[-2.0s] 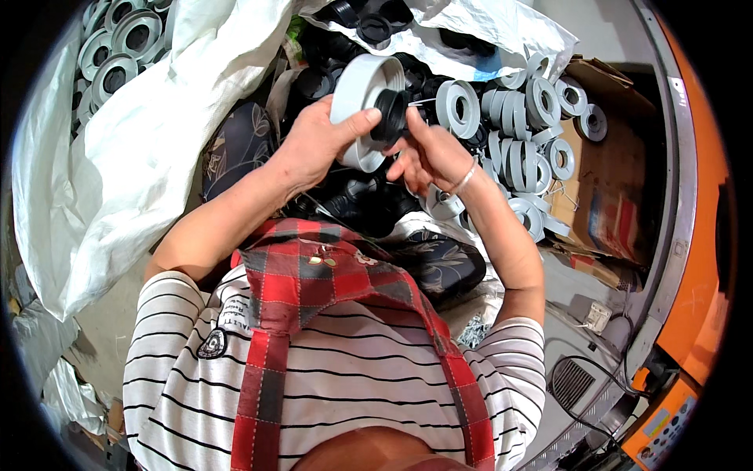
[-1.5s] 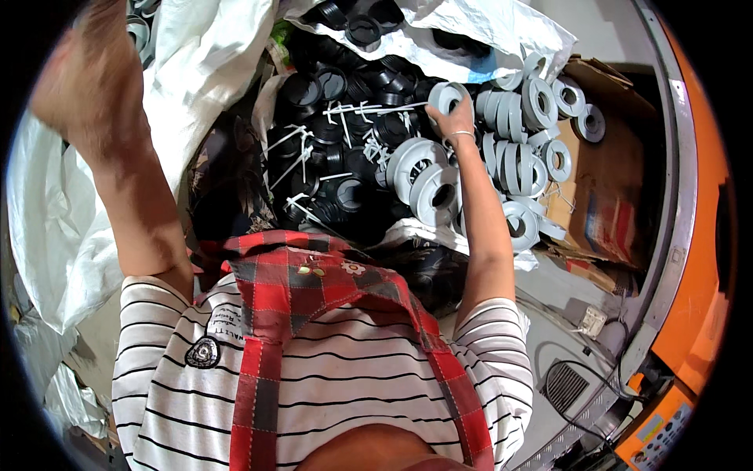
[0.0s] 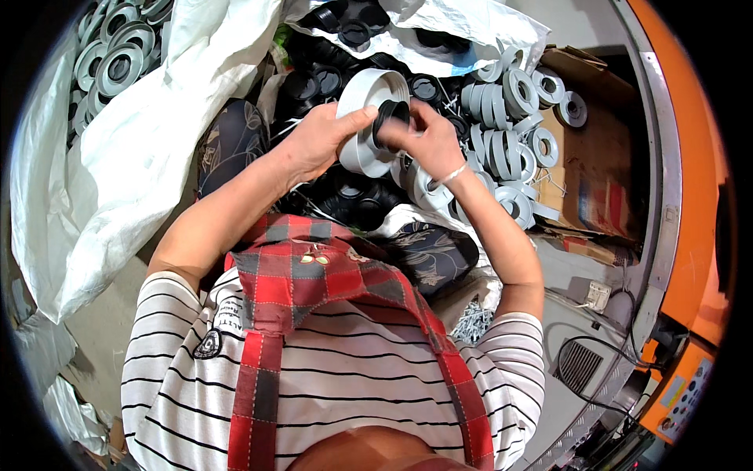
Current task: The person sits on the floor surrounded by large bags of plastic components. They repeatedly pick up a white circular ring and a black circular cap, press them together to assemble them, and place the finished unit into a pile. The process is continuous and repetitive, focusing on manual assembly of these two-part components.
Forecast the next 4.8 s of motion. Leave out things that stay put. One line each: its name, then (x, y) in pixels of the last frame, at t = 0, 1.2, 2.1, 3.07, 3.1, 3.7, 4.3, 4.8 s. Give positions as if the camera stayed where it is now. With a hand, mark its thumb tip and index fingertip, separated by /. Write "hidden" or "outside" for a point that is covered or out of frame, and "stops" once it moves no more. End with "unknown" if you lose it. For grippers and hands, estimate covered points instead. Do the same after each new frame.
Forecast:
light grey plastic ring: (431, 188) (328, 98) (372, 120) hidden hidden hidden hidden hidden
light grey plastic ring: (407, 170) (407, 170) hidden (380, 162) (376, 156) (375, 117) (379, 119) hidden
black threaded cap: hidden hidden hidden hidden hidden (396, 110) (399, 131) hidden
left hand: (374, 108)/(383, 114) (337, 90)/(333, 86) (372, 124)/(382, 119) (357, 174)/(382, 141) (356, 171)/(376, 143) (377, 91)/(383, 98) (383, 132)/(384, 129) (344, 49)/(321, 23)
right hand: (391, 124)/(401, 118) (399, 110)/(402, 104) (407, 127)/(396, 153) (405, 128)/(409, 122) (407, 120)/(410, 116) (410, 100)/(412, 99) (414, 140)/(404, 189) (448, 196)/(463, 187)

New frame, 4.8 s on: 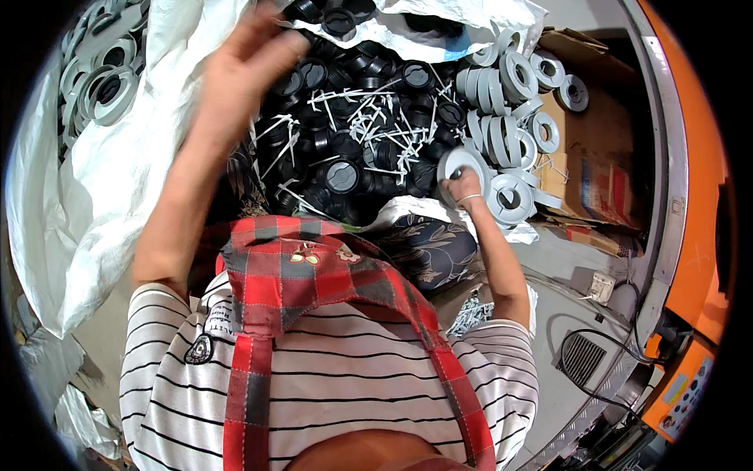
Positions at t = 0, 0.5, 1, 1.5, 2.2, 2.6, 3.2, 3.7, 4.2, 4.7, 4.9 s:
light grey plastic ring: (462, 175) (336, 115) (367, 109) (366, 148) (256, 3) hidden hidden hidden hidden hidden hidden
black threaded cap: hidden hidden (401, 108) (385, 150) (286, 4) hidden hidden hidden hidden hidden hidden
light grey plastic ring: hidden hidden hidden (511, 140) (511, 140) (510, 138) (362, 129) (376, 112) (358, 154) (357, 115) (253, 29)
black threaded cap: hidden hidden hidden hidden hidden hidden hidden (396, 113) (384, 144) (380, 119) hidden
light grey plastic ring: hidden hidden hidden hidden hidden (491, 140) (434, 137) stops
left hand: (303, 42)/(284, 17) (335, 105)/(342, 111) (361, 98)/(370, 102) (360, 124)/(373, 132) (282, 51)/(270, 39) (358, 88)/(349, 31) (358, 136)/(343, 125) (358, 101)/(372, 107) (352, 124)/(368, 130) (366, 141)/(364, 120) (288, 65)/(265, 35)
right hand: (444, 182)/(459, 172) (446, 121)/(446, 99) (404, 122)/(407, 115) (388, 174)/(383, 123) (429, 121)/(442, 110) (482, 142)/(504, 139) (408, 106)/(412, 99) (418, 98)/(415, 93) (388, 168)/(381, 114) (356, 139)/(388, 90) (378, 128)/(397, 108)

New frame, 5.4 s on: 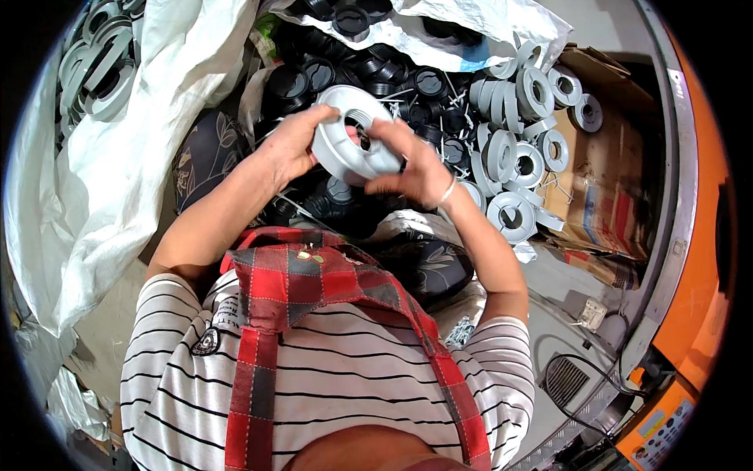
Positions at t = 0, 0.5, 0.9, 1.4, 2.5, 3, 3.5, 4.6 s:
light grey plastic ring: (356, 134) (323, 97) (382, 101) (362, 148) (373, 150) (86, 40) hidden hidden
black threaded cap: hidden hidden (416, 119) (385, 142) (394, 157) hidden hidden hidden
light grey plastic ring: (467, 203) (467, 203) (467, 203) (467, 203) (467, 203) (462, 204) (449, 176) (370, 132)
left hand: (338, 110)/(343, 114) (323, 85)/(325, 92) (337, 109)/(334, 96) (343, 125)/(362, 128) (374, 155)/(382, 154) (246, 9)/outside (358, 137)/(354, 127) (358, 119)/(370, 120)
right hand: (374, 183)/(373, 132) (398, 83)/(414, 77) (412, 106)/(393, 100) (408, 130)/(412, 124) (380, 181)/(404, 143) (437, 211)/(464, 197) (435, 168)/(460, 156) (383, 153)/(407, 93)

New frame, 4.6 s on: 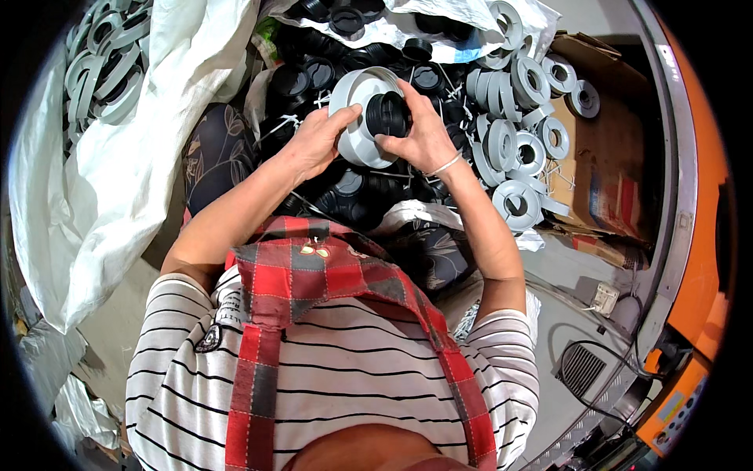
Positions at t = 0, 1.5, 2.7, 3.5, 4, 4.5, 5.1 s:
light grey plastic ring: (502, 146) (362, 140) (386, 147) (356, 93) hidden hidden hidden
black threaded cap: hidden hidden (406, 164) (393, 105) hidden hidden hidden
light grey plastic ring: hidden (486, 134) (486, 134) (486, 134) (476, 128) (363, 108) (396, 154)
left hand: (356, 107)/(368, 109) (372, 128)/(375, 129) (386, 144)/(398, 144) (367, 116)/(360, 108) (380, 88)/(361, 68) (364, 103)/(358, 102) (388, 131)/(398, 138)
right hand: (383, 139)/(401, 81) (414, 143)/(418, 129) (406, 190)/(406, 137) (422, 122)/(401, 145) (460, 144)/(473, 130) (437, 131)/(440, 115) (402, 178)/(421, 123)

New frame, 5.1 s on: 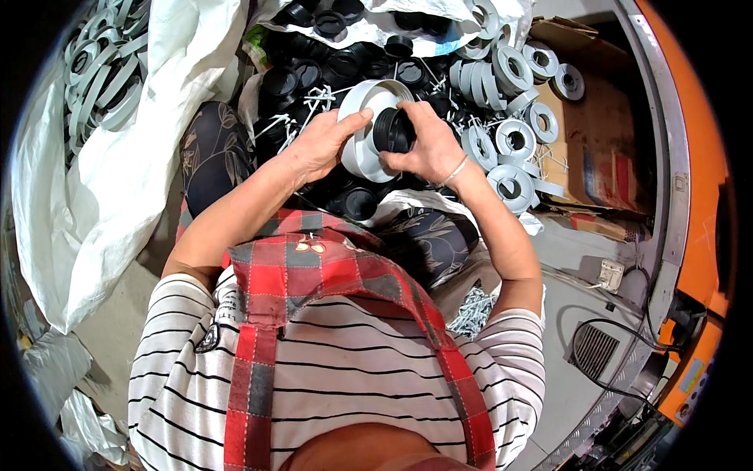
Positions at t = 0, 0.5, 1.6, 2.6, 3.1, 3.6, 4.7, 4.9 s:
light grey plastic ring: (376, 130) (360, 106) (382, 113) hidden hidden hidden hidden hidden
black threaded cap: (394, 131) (379, 109) (391, 122) hidden hidden hidden hidden hidden
light grey plastic ring: (479, 147) (479, 147) (479, 147) (481, 148) (365, 100) (377, 123) (380, 122) (321, 42)
black threaded cap: hidden hidden hidden hidden (419, 147) (399, 126) (395, 131) (331, 55)
left hand: (368, 111)/(380, 120) (361, 102)/(367, 107) (382, 120)/(376, 125) (330, 40)/(323, 25) (351, 104)/(355, 101) (371, 120)/(381, 118) (376, 138)/(380, 132) (304, 87)/(295, 74)
right hand: (388, 158)/(401, 105) (400, 142)/(410, 153) (381, 136)/(385, 123) (459, 152)/(475, 143) (419, 155)/(424, 127) (400, 150)/(410, 102) (400, 127)/(392, 151) (447, 140)/(475, 129)

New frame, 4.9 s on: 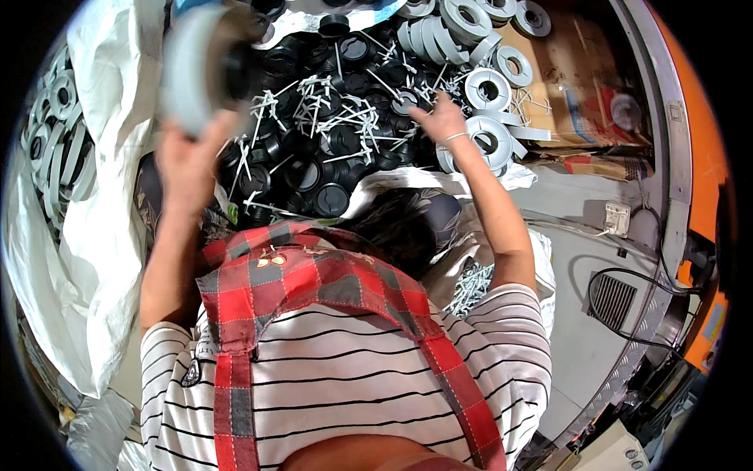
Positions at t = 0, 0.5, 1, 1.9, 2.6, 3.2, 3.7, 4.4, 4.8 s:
light grey plastic ring: (485, 145) (443, 132) (269, 70) (346, 180) (261, 31) (250, 22) (245, 35) (223, 20) (231, 44)
light grey plastic ring: hidden hidden (445, 28) (377, 131) stops
light grey plastic ring: hidden hidden (432, 32) (362, 115) stops
light grey plastic ring: hidden (464, 14) (464, 14) (464, 14) (460, 74) (454, 96) stops
light grey plastic ring: hidden hidden hidden hidden (464, 27) (381, 95) (413, 129) stops
left hand: (218, 116)/(210, 103) (310, 129)/(300, 86) (241, 87)/(243, 86) (320, 184)/(337, 189) (206, 56)/(236, 59) (193, 51)/(223, 52) (193, 58)/(220, 61) (170, 54)/(194, 49) (179, 59)/(198, 58)
right hand: (407, 112)/(437, 92) (432, 155)/(438, 134) (428, 43)/(459, 41) (477, 13)/(486, 18) (442, 39)/(446, 38) (436, 19)/(455, 35) (424, 30)/(442, 34) (439, 27)/(462, 28) (425, 29)/(452, 27)

